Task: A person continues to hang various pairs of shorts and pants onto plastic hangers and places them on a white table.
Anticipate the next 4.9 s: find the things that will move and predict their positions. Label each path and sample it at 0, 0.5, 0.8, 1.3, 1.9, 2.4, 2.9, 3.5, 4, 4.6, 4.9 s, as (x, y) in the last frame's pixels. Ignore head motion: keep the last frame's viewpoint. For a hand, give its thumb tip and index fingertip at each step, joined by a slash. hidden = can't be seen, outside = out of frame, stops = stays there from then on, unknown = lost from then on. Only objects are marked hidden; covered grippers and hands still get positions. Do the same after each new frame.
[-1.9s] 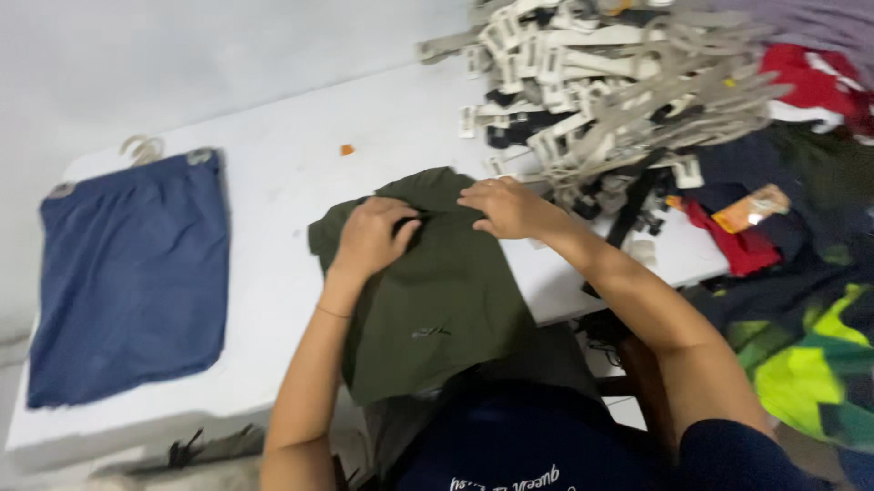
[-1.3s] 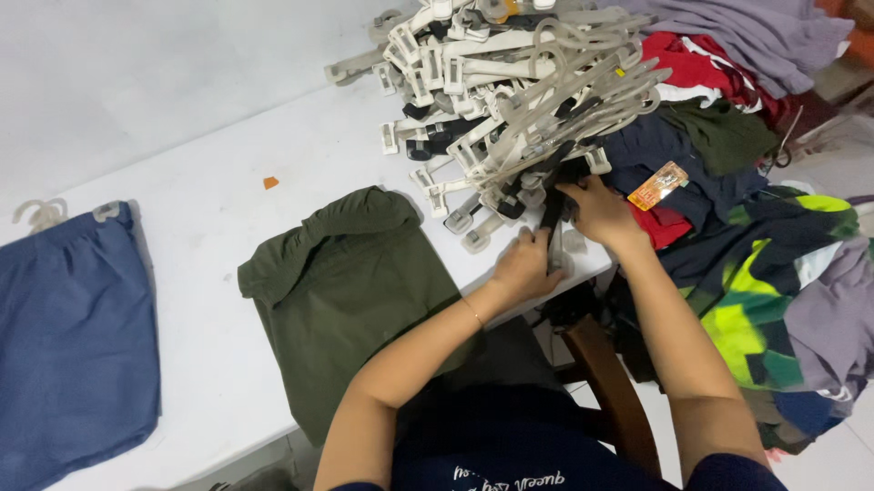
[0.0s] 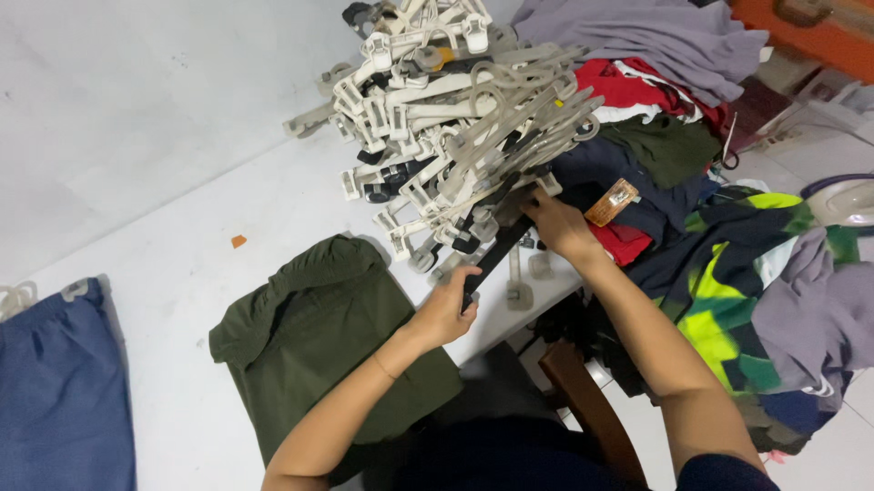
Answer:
black plastic clip hanger: (503, 243) (506, 251) (506, 256) (486, 268) (446, 280) (445, 276) (429, 256) (375, 271) (265, 263) (291, 260) (301, 257)
left hand: (472, 309)/(477, 272) (475, 312)/(476, 276) (476, 311)/(468, 279) (441, 316)/(435, 296) (509, 352)/(519, 330) (474, 304)/(473, 289) (452, 298)/(432, 267) (351, 303)/(335, 282) (174, 315)/(187, 295) (203, 310)/(212, 295) (224, 312)/(218, 295)
right hand: (538, 217)/(524, 210) (542, 232)/(531, 219) (536, 226)/(535, 219) (543, 249)/(527, 231) (485, 290)/(480, 272) (469, 292)/(473, 274) (451, 267)/(466, 275) (417, 267)/(409, 252) (315, 241)/(311, 231) (207, 319)/(196, 295) (221, 312)/(221, 293)

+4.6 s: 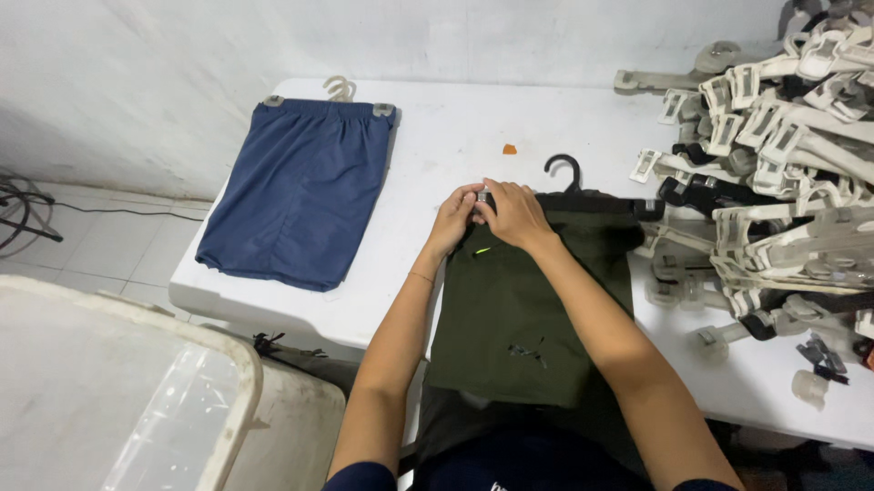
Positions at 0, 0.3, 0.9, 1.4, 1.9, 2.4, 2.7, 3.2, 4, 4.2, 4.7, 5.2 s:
black plastic clip hanger: (567, 203) (576, 206) (570, 204) (572, 205) (583, 195) (559, 183) (553, 182) (559, 199) (556, 196) (553, 196) stops
left hand: (471, 194)/(481, 186) (483, 206)/(488, 189) (478, 200)/(480, 183) (489, 217)/(486, 187) (471, 246)/(476, 228) (461, 199)/(461, 189) stops
right hand: (480, 205)/(484, 181) (488, 206)/(495, 191) (486, 214)/(494, 185) (491, 212)/(496, 190) (498, 206)/(504, 179) (471, 193)/(479, 162) (471, 194)/(476, 164) (478, 193)/(482, 176) (474, 191)/(477, 162) (470, 195)/(474, 166) (471, 203)/(474, 175) (526, 177)/(539, 156)

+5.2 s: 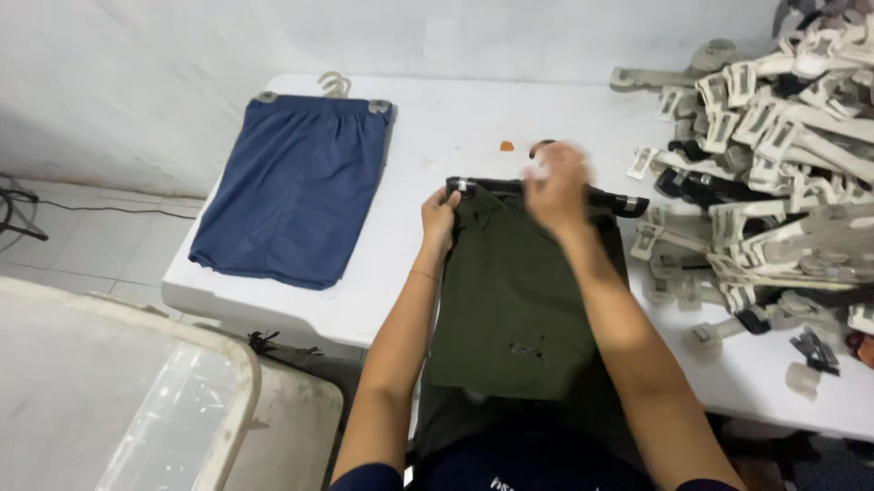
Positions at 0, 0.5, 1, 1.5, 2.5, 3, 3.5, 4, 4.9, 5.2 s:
left hand: (460, 192)/(457, 187) (553, 189)/(552, 170) (596, 190)/(602, 170) (604, 200)/(613, 186) (605, 191)/(597, 167) (596, 173)/(598, 162) (606, 188)/(602, 168) (600, 184)/(603, 170) (531, 191)/(530, 190) (534, 204)/(528, 197)
right hand: (525, 175)/(537, 155) (614, 193)/(625, 166) (624, 186)/(632, 152) (626, 184)/(626, 192) (576, 232)/(588, 209) (605, 199)/(611, 189) (624, 181)/(632, 180) (624, 176)/(636, 180) (623, 178)/(641, 167) (624, 180)/(637, 164)

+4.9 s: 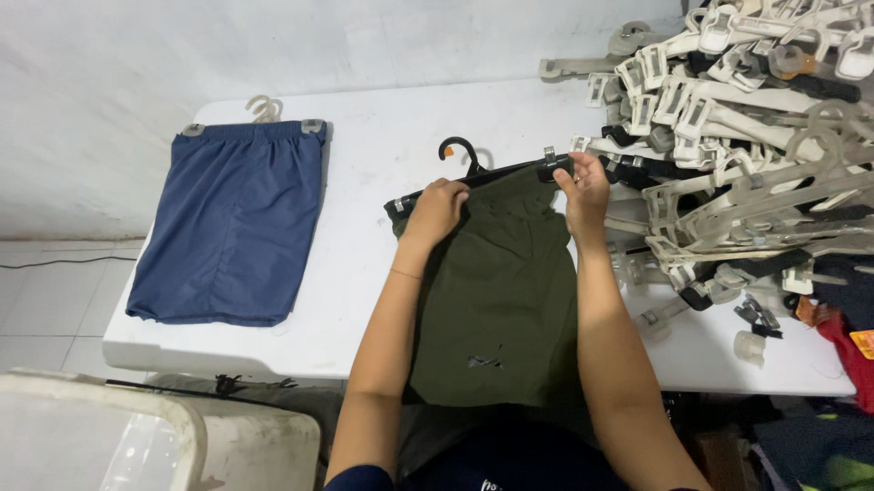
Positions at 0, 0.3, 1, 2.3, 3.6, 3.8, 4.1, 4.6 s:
olive green shorts: (492, 295) (495, 295) (491, 295) (489, 294) (491, 276) (496, 277) (488, 276) (485, 286)
black plastic clip hanger: (478, 180) (482, 181) (476, 178) (476, 187) (489, 146) (490, 154) (483, 164) (483, 164)
left hand: (468, 193)/(467, 192) (472, 206)/(465, 199) (472, 190)/(460, 185) (540, 191)/(534, 179) (513, 375)/(520, 327) (461, 305)/(437, 280) (408, 275)/(396, 278) (446, 245)/(435, 222)
right hand: (556, 169)/(571, 156) (557, 170)/(568, 153) (555, 174)/(564, 158) (532, 204)/(544, 170) (560, 130)/(564, 129) (547, 150)/(570, 133) (490, 201)/(506, 180) (467, 254)/(472, 224)

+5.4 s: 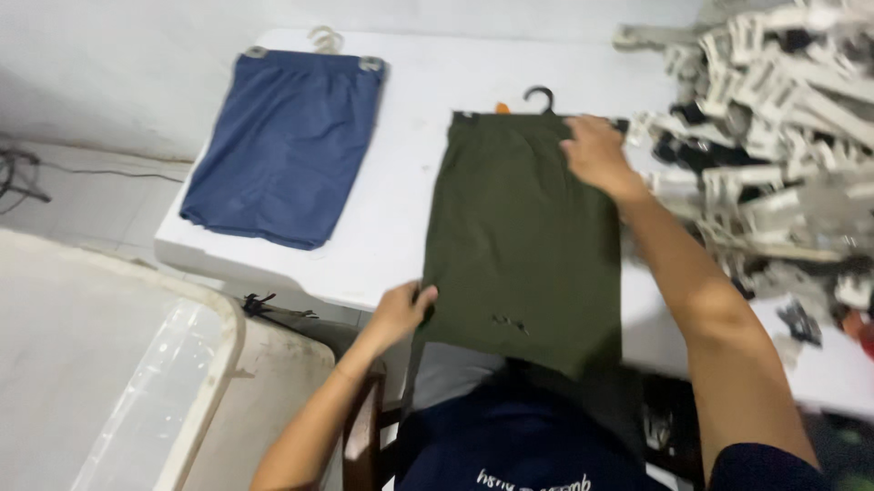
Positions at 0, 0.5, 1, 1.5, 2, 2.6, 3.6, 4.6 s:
olive green shorts: (527, 237) (501, 223) (343, 142) (282, 128) (297, 136) stops
black plastic clip hanger: (544, 117) (525, 99) (390, 26) (311, 15) (334, 33) stops
left hand: (442, 290)/(426, 292) (349, 302)/(369, 299) (208, 224)/(194, 208) (165, 201)/(144, 200) (253, 142)/(218, 150) (274, 181)/(251, 183) (531, 241)/(519, 214) (748, 352)/(750, 343)
right hand: (563, 146)/(566, 126) (564, 128)/(568, 121) (430, 62)/(430, 38) (354, 42)/(349, 25) (296, 94)/(294, 68) (290, 197)/(270, 176) (534, 241)/(525, 241) outside

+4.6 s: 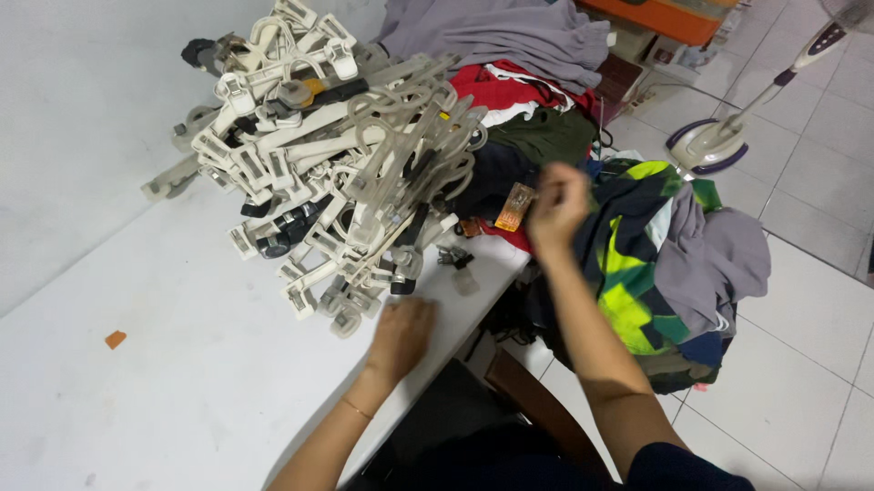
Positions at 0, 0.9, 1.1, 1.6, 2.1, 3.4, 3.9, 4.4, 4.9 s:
green, neon yellow and navy patterned shorts: (628, 266) (603, 268) (600, 284) (572, 282) (537, 260) (291, 411) (251, 428) (247, 413) (236, 408)
left hand: (437, 322)/(433, 314) (592, 228)/(574, 238) (584, 241)/(581, 245) (553, 235)/(559, 247) (475, 263)/(459, 263) (228, 421)/(215, 392) (31, 470)/(32, 463) outside outside
right hand: (553, 187)/(545, 180) (606, 218)/(599, 218) (608, 228)/(606, 228) (599, 217)/(605, 219) (569, 228)/(584, 217) (344, 342)/(297, 316) (223, 305)/(210, 282) (299, 422)/(306, 414) outside

